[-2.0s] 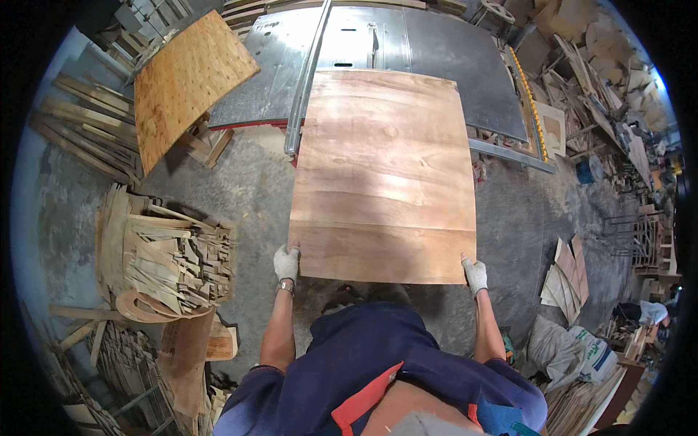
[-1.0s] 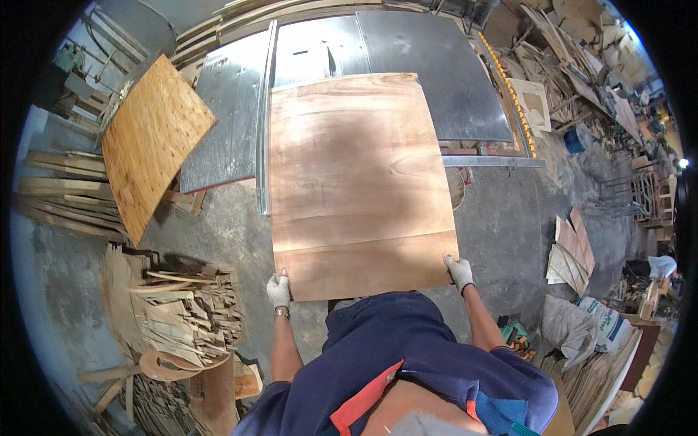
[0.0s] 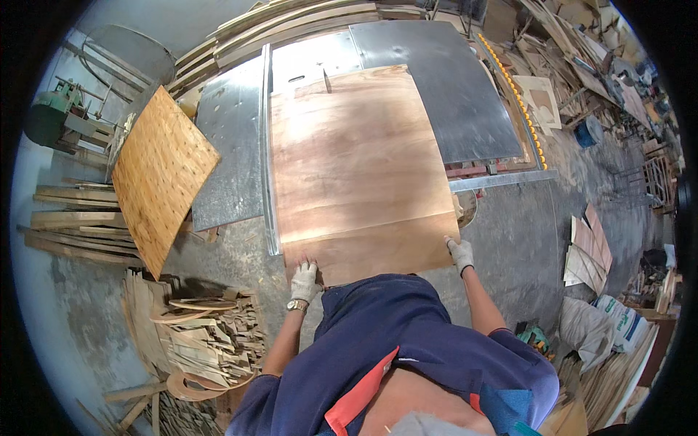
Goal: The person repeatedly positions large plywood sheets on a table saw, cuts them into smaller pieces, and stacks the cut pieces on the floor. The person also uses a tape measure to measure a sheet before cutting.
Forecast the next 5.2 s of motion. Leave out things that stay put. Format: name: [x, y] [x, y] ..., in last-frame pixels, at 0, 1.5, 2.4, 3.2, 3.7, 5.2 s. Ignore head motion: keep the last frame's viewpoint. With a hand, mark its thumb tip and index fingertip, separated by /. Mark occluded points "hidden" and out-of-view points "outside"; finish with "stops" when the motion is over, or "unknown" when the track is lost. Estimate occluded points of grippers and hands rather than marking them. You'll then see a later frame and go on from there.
large plywood sheet: [360, 172] [349, 108] [344, 91] [344, 73] [341, 69] [364, 63]
left hand: [324, 289]/[312, 256] [310, 200]/[298, 168] unknown
right hand: [445, 238]/[449, 247] [386, 183]/[380, 164] [379, 149]/[372, 132] [373, 126]/[365, 110] [370, 111]/[363, 98] [406, 89]/[409, 95]

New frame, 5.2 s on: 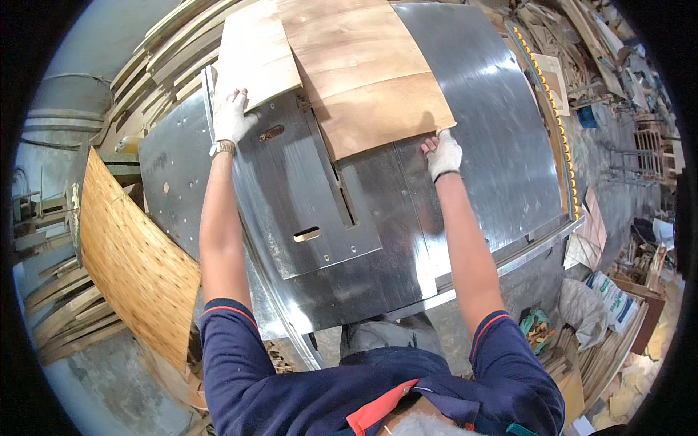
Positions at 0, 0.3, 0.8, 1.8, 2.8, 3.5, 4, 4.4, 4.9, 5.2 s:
large plywood sheet: [365, 71] [371, 59] [435, 148] [528, 325] [460, 212] [457, 280] [422, 345] [400, 347] [373, 333] [366, 320]
cut plywood panel: [257, 54] [255, 53] [268, 136] [514, 300] [590, 223] stops
left hand: [255, 113]/[242, 89] [245, 100]/[238, 88] [276, 226]/[261, 209] [419, 364]/[421, 362] [390, 257]/[387, 255] [400, 335]/[381, 326] [391, 392]/[378, 390] [379, 390]/[368, 390] [356, 380]/[347, 379] [345, 368]/[335, 365]
right hand: [438, 123]/[438, 125] [445, 94]/[446, 95] [497, 245]/[497, 240] [492, 357]/[492, 348] [511, 265]/[513, 262] [474, 332]/[474, 324] [454, 374]/[457, 368] [445, 369]/[451, 360] [421, 365]/[430, 359] [416, 356]/[427, 348]

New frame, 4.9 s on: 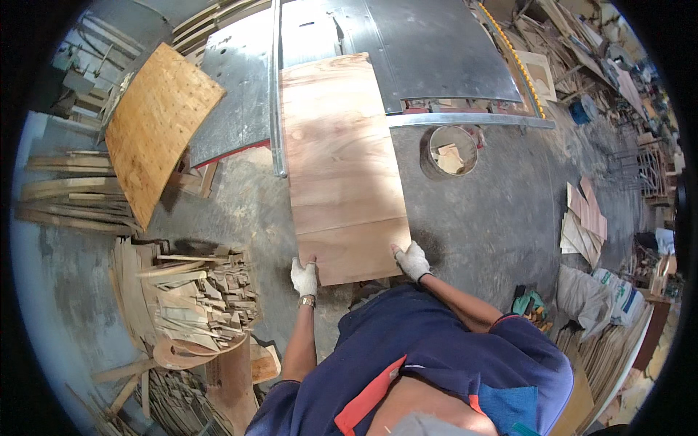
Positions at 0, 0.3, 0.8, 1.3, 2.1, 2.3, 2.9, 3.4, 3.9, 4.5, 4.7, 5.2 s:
large plywood sheet: [342, 166] [338, 150] [334, 121] [329, 89] [327, 57] [326, 55] [327, 48] [325, 39] [324, 34] [322, 26] stops
left hand: [314, 254]/[304, 260] [306, 237]/[297, 242] [330, 234]/[321, 209] [325, 191]/[319, 175] [317, 152]/[309, 126] [315, 148]/[308, 121] [315, 136]/[305, 109] [312, 120]/[302, 96] [306, 94]/[301, 90] [306, 79]/[298, 75] [305, 85]/[299, 71] [305, 80]/[298, 67]
right hand: [393, 247]/[406, 252] [388, 229]/[402, 234] [378, 199]/[393, 204] [371, 167]/[387, 174] [375, 142]/[370, 127] [373, 136]/[369, 120] [380, 118]/[380, 101] [387, 115]/[390, 96] unknown

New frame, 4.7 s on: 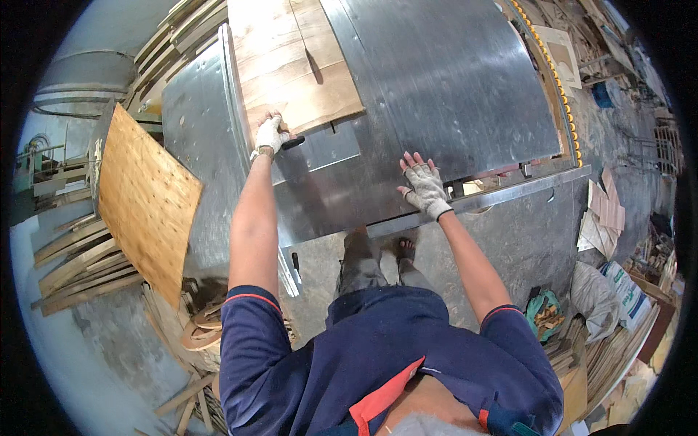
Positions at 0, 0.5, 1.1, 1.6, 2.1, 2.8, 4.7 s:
large plywood sheet: [291, 57] [289, 55] [285, 50] [283, 45] [265, 26] [268, 17] [615, 196]
narrow plywood strip: hidden hidden hidden hidden [316, 21] [314, 2] [492, 235]
left hand: [292, 137]/[280, 117] [290, 131]/[277, 114] [285, 126]/[272, 109] [280, 108]/[271, 97] [269, 71]/[265, 66] [252, 59]/[249, 46] [461, 267]/[479, 251]
right hand: [402, 188]/[403, 161] [363, 95]/[363, 80] [351, 83]/[358, 60] unknown

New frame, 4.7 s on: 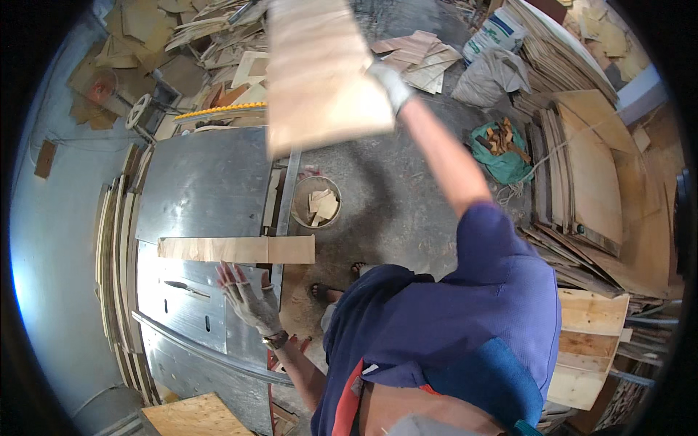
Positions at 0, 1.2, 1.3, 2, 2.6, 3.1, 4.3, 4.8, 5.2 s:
large plywood sheet: [322, 71] [413, 50] stops
narrow plywood strip: [234, 250] [263, 268] [268, 285] outside [558, 423] hidden hidden hidden hidden
left hand: [264, 273]/[236, 263] [328, 320]/[329, 318] [321, 334]/[324, 336] [473, 406]/[473, 397] [536, 414]/[536, 405] [449, 376]/[449, 375] [434, 409]/[435, 403] [349, 425]/[347, 424] [342, 418]/[342, 416]
right hand: [368, 72]/[361, 78] [418, 238]/[416, 237] [403, 236]/[401, 236] [380, 322]/[381, 320] [374, 356]/[372, 355] [405, 327]/[401, 321] [419, 325]/[416, 321] [406, 351]/[399, 348] [426, 359]/[425, 356]

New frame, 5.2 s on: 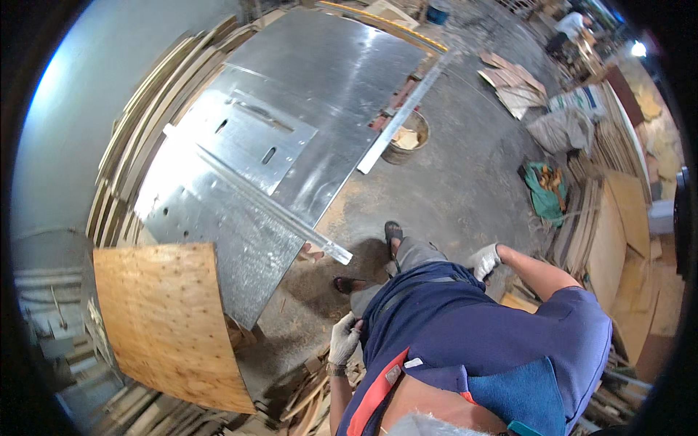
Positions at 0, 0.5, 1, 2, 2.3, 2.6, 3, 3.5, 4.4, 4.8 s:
teal and black tape measure: hidden hidden hidden hidden hidden [585, 277] [585, 277] [585, 277] [578, 275] [572, 267]
left hand: [362, 320]/[360, 320] [392, 228]/[388, 228] [410, 148]/[404, 146] [437, 75]/[427, 71] [434, 88]/[420, 74] [423, 81]/[409, 69] [427, 74]/[412, 63] [461, 134]/[452, 120] [502, 173]/[490, 163] [530, 196]/[523, 188]
right hand: [474, 279]/[470, 280] [485, 205]/[480, 209] [479, 203]/[481, 209] [488, 163]/[486, 167] [502, 131]/[501, 136] [495, 174]/[493, 181] [490, 194]/[487, 197] [488, 233]/[484, 237] [575, 274]/[577, 280] [568, 265]/[569, 269]

